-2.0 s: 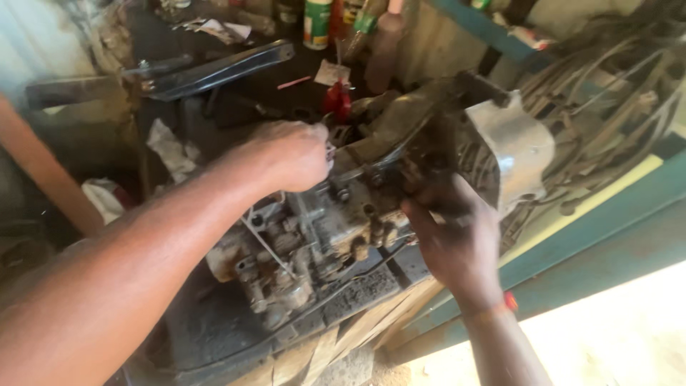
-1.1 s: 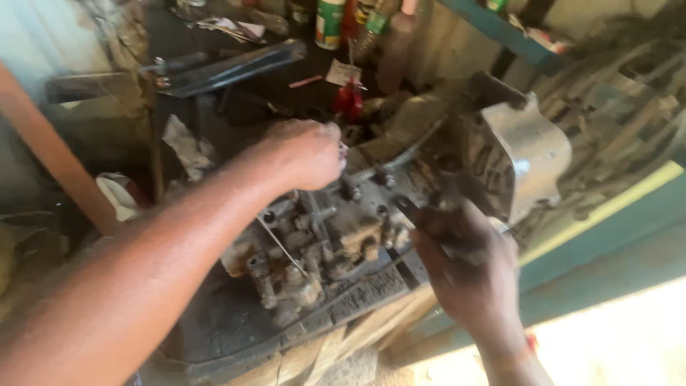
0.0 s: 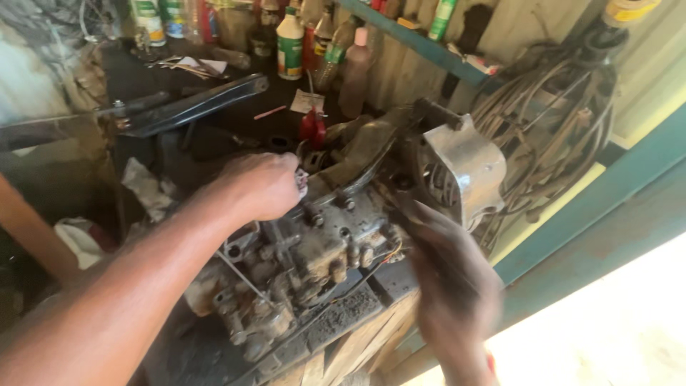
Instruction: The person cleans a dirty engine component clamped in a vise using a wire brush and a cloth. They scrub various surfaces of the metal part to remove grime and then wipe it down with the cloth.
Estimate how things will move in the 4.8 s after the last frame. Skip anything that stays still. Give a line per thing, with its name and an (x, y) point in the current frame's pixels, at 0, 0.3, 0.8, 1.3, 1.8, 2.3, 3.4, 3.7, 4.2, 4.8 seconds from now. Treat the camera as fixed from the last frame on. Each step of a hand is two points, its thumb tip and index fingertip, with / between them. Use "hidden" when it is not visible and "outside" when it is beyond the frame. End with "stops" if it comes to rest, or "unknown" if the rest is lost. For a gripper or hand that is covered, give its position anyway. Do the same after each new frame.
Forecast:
flat metal scraper blade: (429, 244) (541, 236) (543, 270) (479, 263) (497, 237) (508, 230) (514, 219) (513, 229) (510, 242) (482, 257)
dirty pinkish-white cloth: (301, 180) (305, 183) (306, 182) (304, 183) (302, 185) (461, 107) (463, 95) (461, 102) stops
left hand: (297, 179)/(286, 177) (295, 179)/(289, 172) (300, 177)/(287, 176) (295, 178)/(286, 175) (295, 180)/(283, 179) (441, 96)/(441, 94) (455, 78)/(441, 92) (453, 85)/(442, 91) (450, 85)/(436, 91) (448, 81)/(438, 91)
right hand: (410, 247)/(413, 227) (541, 223)/(551, 196) (512, 242)/(517, 228) (477, 249)/(470, 229) (492, 230)/(491, 205) (494, 225)/(491, 200) (493, 218)/(493, 197) (505, 220)/(498, 194) (494, 250)/(492, 225) (489, 241)/(486, 221)

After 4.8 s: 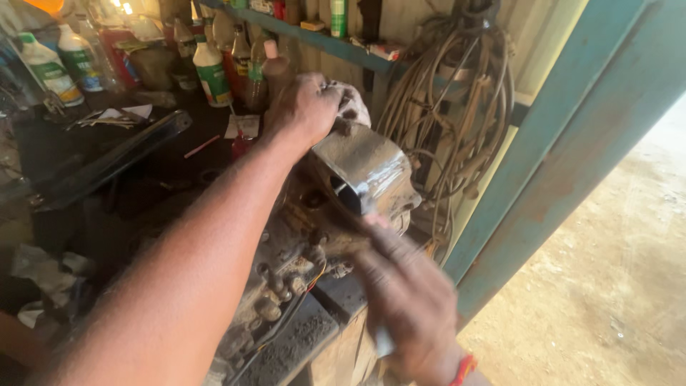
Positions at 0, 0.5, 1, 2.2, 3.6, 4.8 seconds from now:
flat metal scraper blade: (373, 273) (372, 283) (391, 245) (400, 275) (386, 291) (477, 228)
right hand: (382, 253)/(367, 236) (360, 248)/(360, 239) (399, 226)/(381, 206) (378, 252)/(373, 242) (376, 259)/(372, 249) (458, 216)/(469, 200)

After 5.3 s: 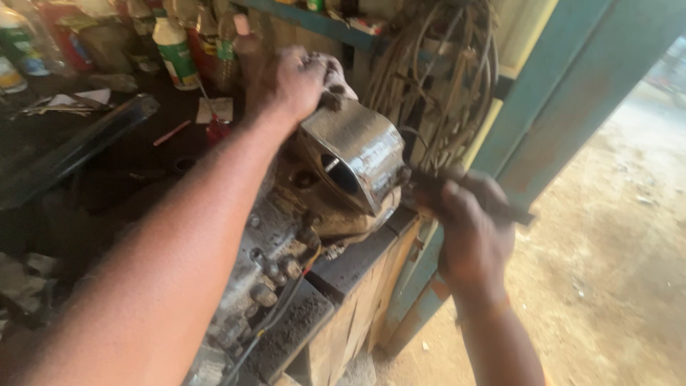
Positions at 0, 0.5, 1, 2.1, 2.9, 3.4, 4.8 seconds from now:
flat metal scraper blade: (467, 196) (444, 209) (439, 215) (431, 219) (458, 176) (459, 157) (432, 98)
left hand: (318, 62)/(312, 83) (317, 64)/(311, 70) (314, 63)/(308, 76) (311, 63)/(302, 68) (312, 62)/(301, 67) (310, 59)/(310, 82) (309, 60)/(302, 69)
right hand: (452, 194)/(440, 179) (435, 200)/(427, 187) (427, 210)/(422, 196) (415, 204)/(413, 190) (438, 172)/(436, 167) (429, 156)/(428, 149) (407, 100)/(426, 89)

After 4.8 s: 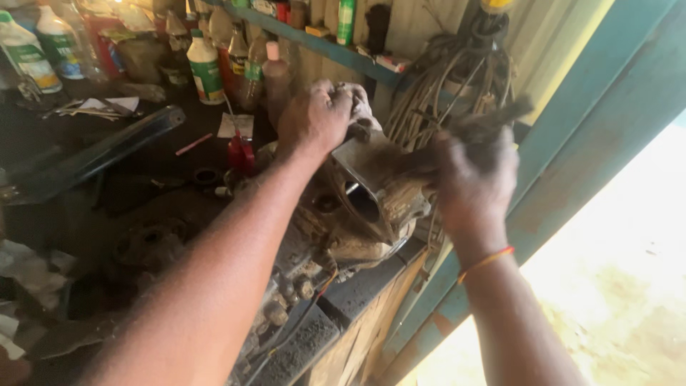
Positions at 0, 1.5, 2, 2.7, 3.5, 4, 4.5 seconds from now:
flat metal scraper blade: (463, 136) (474, 175) (466, 137) (483, 133) (442, 118) (452, 108) (460, 264)
right hand: (439, 136)/(458, 128) (440, 175)/(451, 169) (440, 138)/(456, 127) (463, 132)/(479, 119) (415, 133)/(426, 113) (417, 123)/(421, 112) (418, 224)/(428, 223)

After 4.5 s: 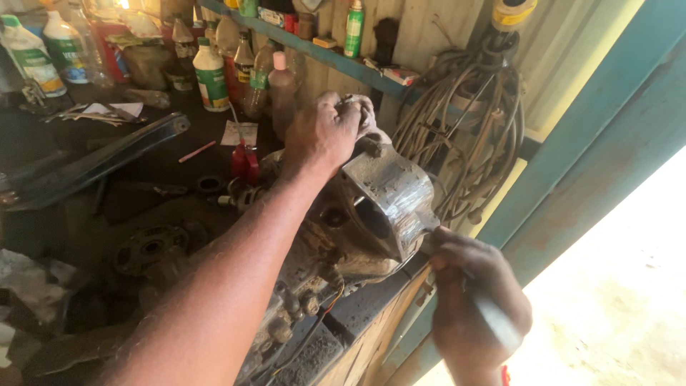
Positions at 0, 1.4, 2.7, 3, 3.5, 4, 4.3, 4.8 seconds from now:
flat metal scraper blade: (472, 289) (399, 251) (412, 278) (410, 280) (470, 243) (431, 270) (443, 253) (429, 293)
right hand: (428, 246)/(439, 245) (387, 231)/(377, 214) (401, 239)/(404, 225) (402, 245)/(404, 228) (452, 224)/(454, 212) (418, 276)/(415, 245) (431, 251)/(432, 224) (412, 274)/(405, 253)

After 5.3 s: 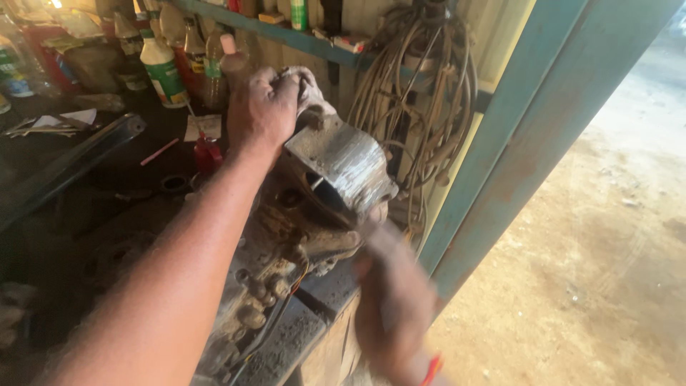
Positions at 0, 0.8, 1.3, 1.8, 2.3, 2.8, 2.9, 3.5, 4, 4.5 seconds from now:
flat metal scraper blade: (384, 273) (486, 228) (467, 204) (469, 199) (452, 196) (433, 218) (432, 217) (453, 189) (424, 174) (415, 171)
dirty pinkish-white cloth: (309, 90) (310, 92) (311, 100) stops
left hand: (293, 75)/(284, 89) (293, 79)/(283, 90) (294, 88)/(288, 106) (292, 93)/(288, 110) (294, 92)/(292, 109) (291, 89)/(288, 106) (293, 92)/(289, 109) (298, 88)/(293, 104) (298, 88)/(290, 103) (299, 88)/(295, 98)
right hand: (372, 249)/(363, 229) (475, 220)/(478, 209) (444, 196)/(448, 188) (430, 189)/(425, 185) (416, 190)/(413, 190) (395, 208)/(390, 206) (395, 214)/(391, 210) (395, 195)/(390, 181) (380, 197)/(380, 192) (386, 203)/(381, 201)

